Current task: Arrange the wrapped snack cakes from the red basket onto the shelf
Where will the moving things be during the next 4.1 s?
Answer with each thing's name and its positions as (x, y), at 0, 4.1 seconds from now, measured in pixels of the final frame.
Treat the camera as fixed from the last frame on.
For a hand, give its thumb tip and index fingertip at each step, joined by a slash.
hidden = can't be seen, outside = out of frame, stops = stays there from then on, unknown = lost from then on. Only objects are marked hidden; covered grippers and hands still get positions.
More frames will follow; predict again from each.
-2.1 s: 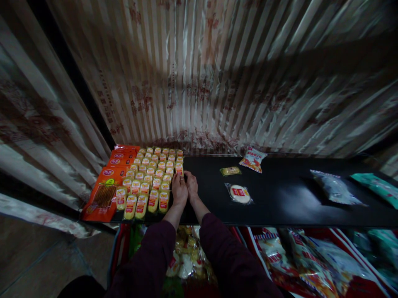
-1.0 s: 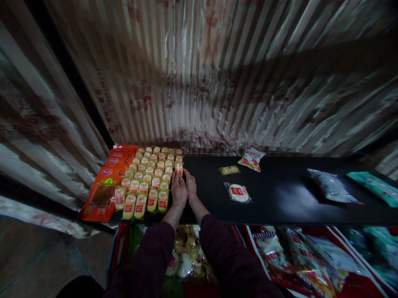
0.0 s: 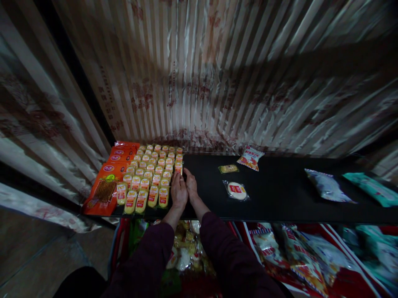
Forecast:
right hand: (183, 177)/(183, 169) (184, 265)/(181, 259)

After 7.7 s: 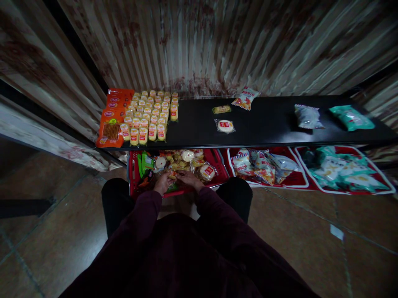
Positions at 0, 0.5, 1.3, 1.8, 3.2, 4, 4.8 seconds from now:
yellow wrapped snack cake with red label: (172, 175) (175, 168) (179, 164) (182, 157) (181, 154) (182, 146) (182, 141)
left hand: (172, 173)/(171, 172) (174, 170)/(173, 166) (177, 164)/(174, 162) (179, 161)/(179, 158) (180, 154)/(183, 153) (181, 149)/(183, 150) (179, 144)/(181, 141)
right hand: (176, 176)/(176, 175) (177, 172)/(176, 169) (182, 168)/(182, 165) (184, 162)/(184, 156) (187, 159)/(185, 152) (187, 153)/(184, 148) (186, 148)/(184, 143)

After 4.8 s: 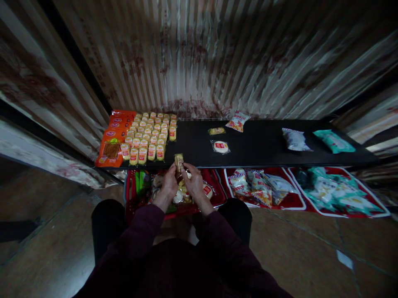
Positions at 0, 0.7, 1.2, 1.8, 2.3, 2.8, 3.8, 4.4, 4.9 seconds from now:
yellow wrapped snack cake with red label: (179, 163) (180, 162) (180, 160) (179, 156) (179, 147) (175, 141) (173, 138) stops
left hand: (177, 166)/(179, 162) (178, 170)/(177, 162) (178, 170)/(177, 162) (177, 166)/(176, 158) (178, 159)/(178, 150) (176, 151)/(177, 143) (175, 144)/(174, 141) stops
right hand: (183, 169)/(182, 164) (180, 169)/(181, 163) (181, 167)/(181, 161) (181, 161)/(182, 154) (182, 152)/(181, 147) (178, 146)/(178, 141) (178, 145)/(176, 140) (177, 143)/(177, 138) (176, 142)/(176, 137)

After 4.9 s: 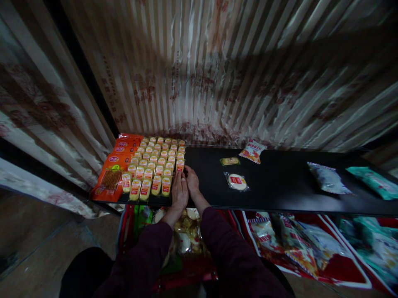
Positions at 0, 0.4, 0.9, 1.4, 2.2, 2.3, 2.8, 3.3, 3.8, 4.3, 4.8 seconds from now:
yellow wrapped snack cake with red label: hidden hidden hidden hidden hidden hidden hidden (198, 225) (188, 226) (185, 226) (185, 229)
left hand: (183, 179)/(181, 172) (184, 179)/(182, 172) (184, 180)/(184, 173) (187, 195)/(189, 188) (194, 243)/(198, 236) (195, 241)/(199, 236) (202, 238)/(201, 236) unknown
right hand: (183, 173)/(183, 167) (184, 174)/(183, 167) (185, 176)/(185, 168) (188, 191)/(184, 181) (193, 237)/(187, 228) (195, 237)/(189, 229) (208, 229)/(204, 216) (199, 230)/(198, 220) (194, 226)/(190, 220) (190, 231)/(187, 222) (190, 235)/(189, 224)

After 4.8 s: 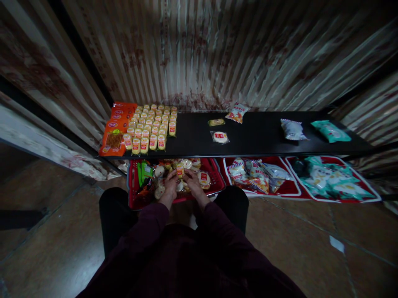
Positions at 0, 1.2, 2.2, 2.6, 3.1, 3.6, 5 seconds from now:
yellow wrapped snack cake with red label: (180, 171) (185, 168) (180, 162) (180, 161) (180, 159) (182, 157) (182, 151)
left hand: (180, 175)/(178, 171) (183, 172)/(182, 170) (180, 167)/(179, 165) (179, 168)/(180, 167) (181, 166)/(181, 165) (180, 163)/(179, 160) (180, 159)/(180, 153)
right hand: (183, 174)/(183, 169) (186, 173)/(183, 164) (186, 168)/(183, 161) (184, 167)/(181, 163) (184, 168)/(180, 162) (187, 164)/(184, 159) (183, 158)/(184, 153)

